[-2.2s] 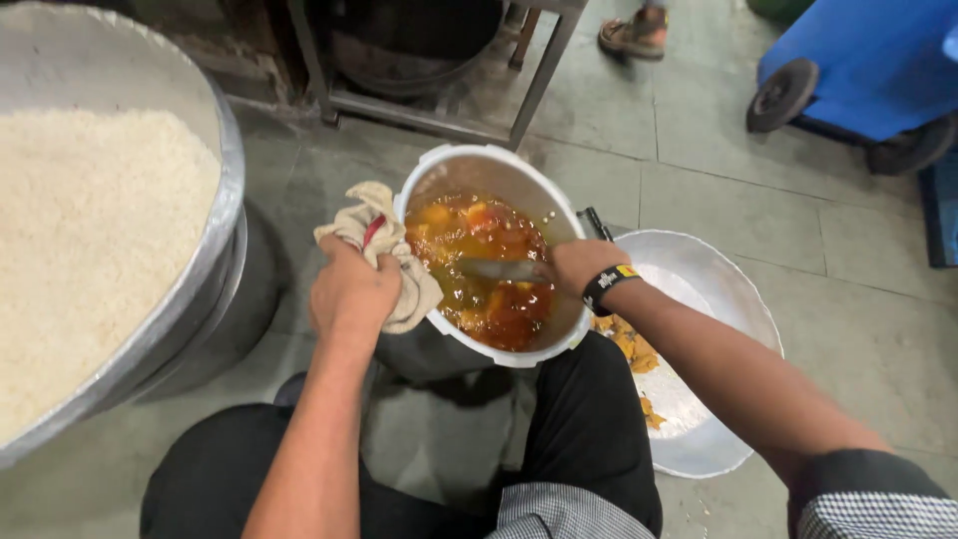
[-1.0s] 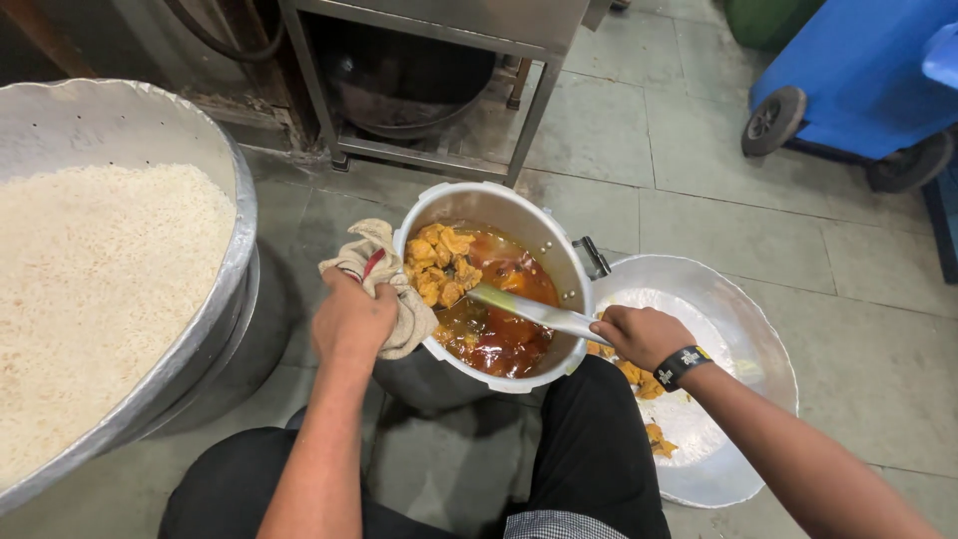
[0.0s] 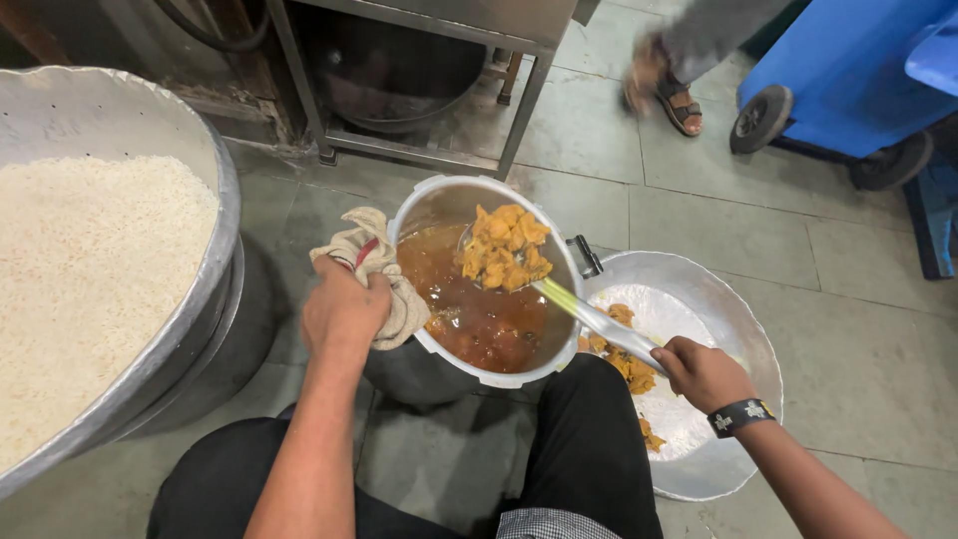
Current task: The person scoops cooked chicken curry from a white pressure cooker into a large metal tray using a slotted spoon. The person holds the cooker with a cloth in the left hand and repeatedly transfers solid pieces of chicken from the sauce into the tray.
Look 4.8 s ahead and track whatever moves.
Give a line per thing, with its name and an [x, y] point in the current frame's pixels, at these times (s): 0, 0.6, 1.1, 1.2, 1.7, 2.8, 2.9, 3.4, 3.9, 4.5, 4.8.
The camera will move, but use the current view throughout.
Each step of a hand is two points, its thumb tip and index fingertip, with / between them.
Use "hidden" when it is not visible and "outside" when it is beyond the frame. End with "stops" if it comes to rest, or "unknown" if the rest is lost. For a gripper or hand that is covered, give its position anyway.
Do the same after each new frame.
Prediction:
white pressure cooker: [482, 286] [483, 289] [481, 288] [478, 287] [477, 293] [463, 289] [460, 286] [455, 286] [464, 285] [473, 281] [476, 283]
metal slotted spoon: [572, 305] [579, 306] [679, 328] [707, 342] [755, 388] [545, 276] [549, 289] [528, 310] [502, 301] [484, 293] [483, 302]
right hand: [656, 353]/[668, 369] [662, 365]/[670, 382] [742, 412]/[750, 433] [760, 427]/[776, 446] [802, 464]/[835, 475] [621, 285]/[623, 285] [613, 292]/[623, 292] [569, 309]/[593, 306] [539, 307]/[563, 302] [525, 306]/[547, 300] [540, 310]/[557, 302]

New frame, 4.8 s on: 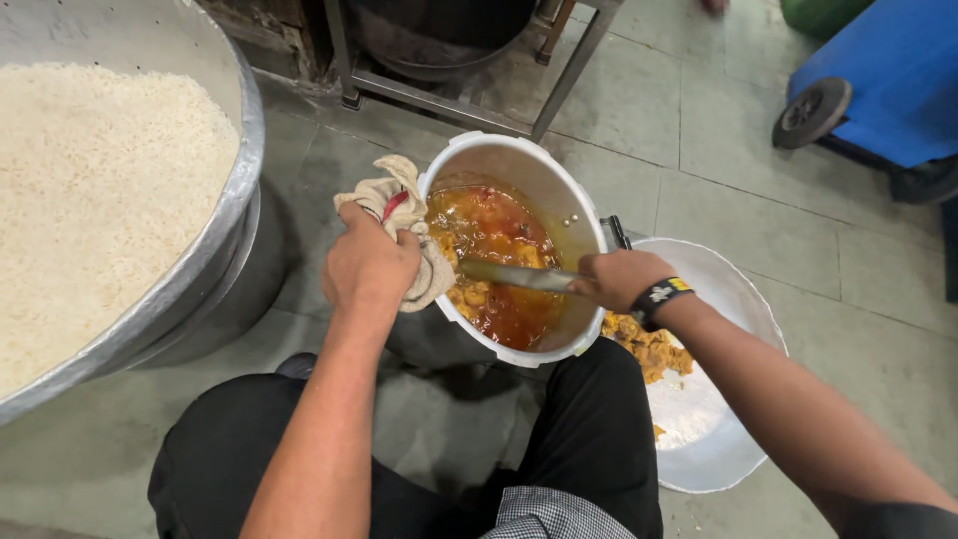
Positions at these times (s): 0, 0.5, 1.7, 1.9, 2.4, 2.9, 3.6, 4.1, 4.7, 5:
beige cloth with red stripe: [404, 231] [402, 231] [404, 236] [403, 238] [402, 239] [389, 252] [388, 248] [392, 246] [395, 238] [395, 239]
metal slotted spoon: [507, 274] [513, 278] [562, 280] [577, 282] [619, 296] [744, 358] [778, 379] [720, 249] [548, 223] [563, 264]
left hand: [402, 232]/[344, 216] [400, 233]/[346, 220] [403, 239]/[347, 226] [401, 241]/[344, 228] [401, 244]/[342, 228] [392, 252]/[334, 240] [391, 250]/[330, 238] [392, 246]/[333, 234] [390, 238]/[339, 231] [395, 236]/[346, 231]
right hand: [567, 288]/[584, 281] [575, 294]/[591, 295] [642, 329]/[654, 341] [659, 336]/[673, 348] [699, 368]/[710, 383] [817, 449]/[823, 463] [839, 445]/[867, 446] [801, 352]/[829, 357] [650, 254]/[638, 250] [615, 262]/[621, 265]

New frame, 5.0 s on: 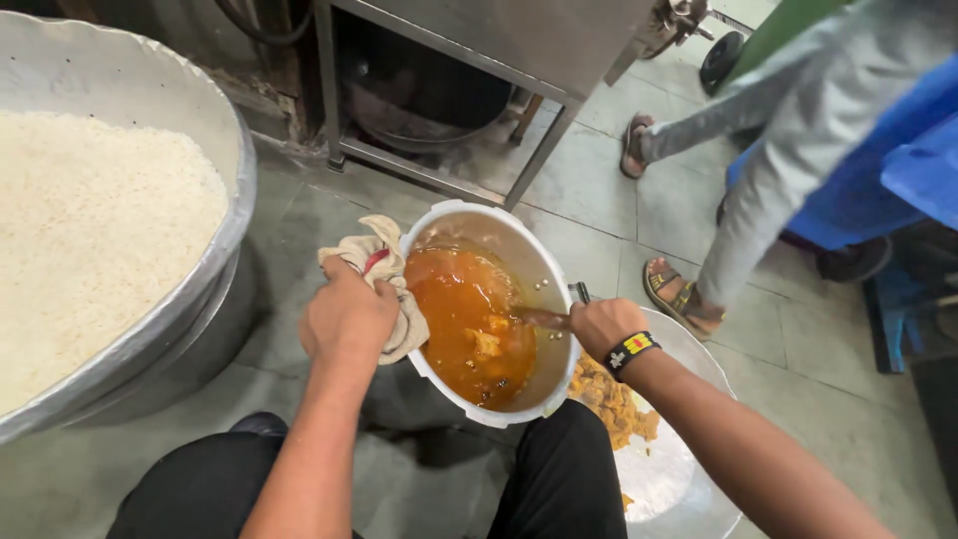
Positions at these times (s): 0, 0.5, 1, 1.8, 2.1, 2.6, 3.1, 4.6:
white pressure cooker: [479, 317] [485, 318] [485, 319] [489, 319] [493, 322] [499, 322] [502, 321] [481, 326]
beige cloth with red stripe: [382, 284] [386, 281] [389, 282] [392, 281] [392, 282] [393, 282] [394, 285] [351, 307]
metal slotted spoon: [537, 317] [536, 330] [512, 328] [479, 330] [488, 331] [502, 354] [521, 358] [523, 359]
left hand: [382, 282]/[335, 275] [387, 279]/[342, 272] [385, 280]/[342, 272] [387, 279]/[346, 270] [386, 280]/[346, 271] [389, 280]/[345, 268] [390, 283]/[343, 268] [350, 297]/[304, 296]
right hand: [585, 318]/[591, 322] [573, 339]/[596, 337] [559, 340]/[578, 339] [527, 343]/[547, 344] [556, 356]/[575, 354] [582, 389]/[600, 404] [598, 406]/[617, 428] [594, 426]/[600, 436]

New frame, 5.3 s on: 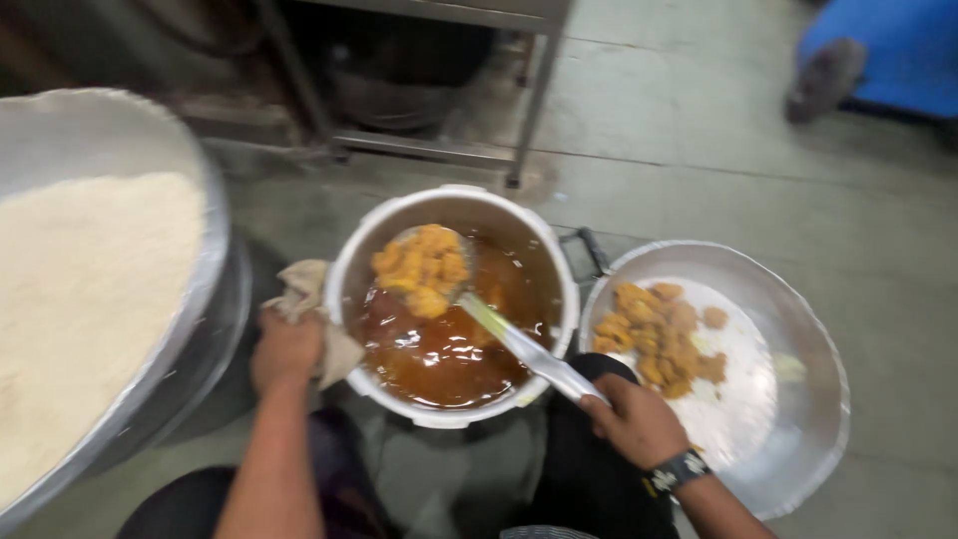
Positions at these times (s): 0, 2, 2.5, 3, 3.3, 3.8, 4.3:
white pressure cooker: [452, 307] [392, 312] [430, 300] [468, 281] [474, 291] [467, 305] [455, 309]
beige cloth with red stripe: [314, 317] [264, 334] [304, 334] [354, 312] [371, 306] [360, 313] [356, 311]
metal slotted spoon: [503, 332] [814, 376] [656, 348] [608, 294] [551, 257] [506, 243] [516, 286]
left hand: [309, 315]/[271, 315] [268, 335]/[268, 334] [298, 317]/[295, 312] [342, 294]/[349, 287] [357, 285]/[343, 280] [342, 294]/[321, 289] [344, 300]/[309, 293]
right hand: [584, 397]/[593, 405] [855, 483]/[870, 497] [679, 450]/[676, 458] [662, 391]/[672, 394] [665, 335]/[670, 323] [603, 271]/[588, 260] [554, 277]/[563, 280]

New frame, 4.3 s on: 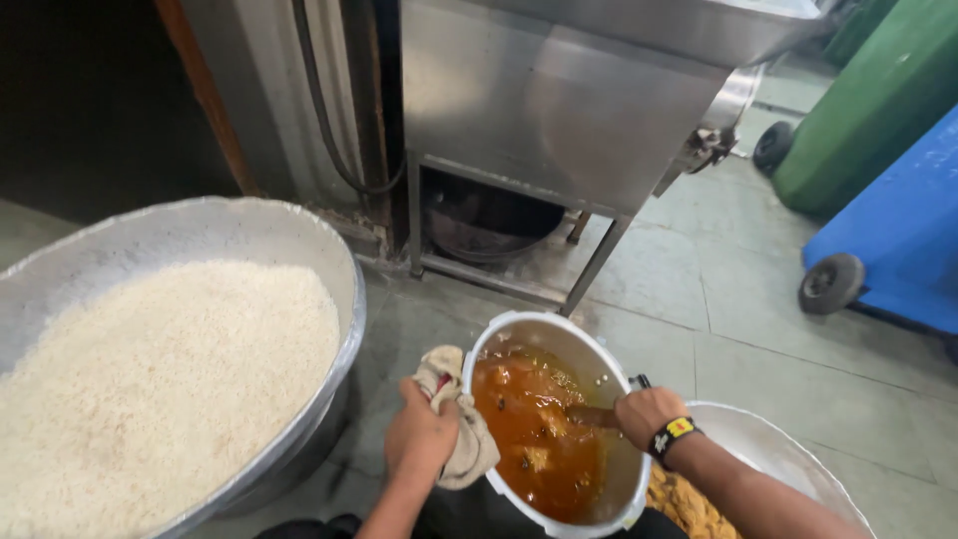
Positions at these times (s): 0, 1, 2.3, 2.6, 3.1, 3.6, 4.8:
metal slotted spoon: [588, 416] [549, 438] [534, 444] [547, 446] [558, 449] [561, 444] [605, 454]
right hand: [628, 414]/[634, 418] [585, 445]/[607, 443] [578, 460]/[600, 463] [604, 469]/[626, 472] [618, 475]/[638, 484] [620, 470]/[639, 485] [682, 509]/[700, 525]

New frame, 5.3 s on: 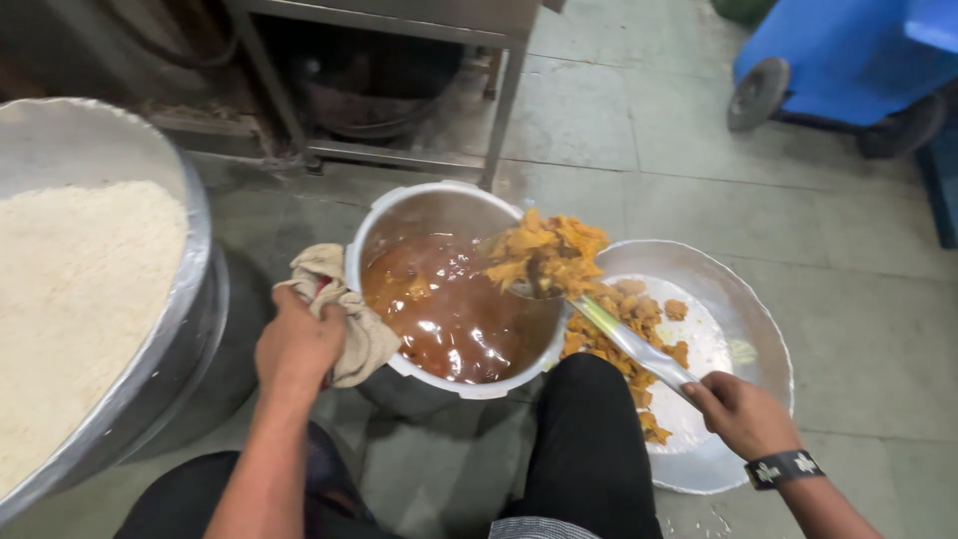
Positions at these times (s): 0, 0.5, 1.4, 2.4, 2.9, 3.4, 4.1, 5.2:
white pressure cooker: [457, 295] [455, 294] [451, 296] [436, 292] [433, 291] [458, 293] [467, 291] [467, 290]
metal slotted spoon: [608, 325] [736, 380] [638, 246] [485, 282] [446, 301] [468, 310] [483, 317] [550, 313]
right hand: [687, 387]/[701, 404] [802, 453]/[815, 474] [744, 321]/[771, 319] [508, 284]/[534, 279] [479, 300]/[504, 297] [531, 316]/[555, 319] [551, 333]/[570, 346] [629, 369]/[639, 388]

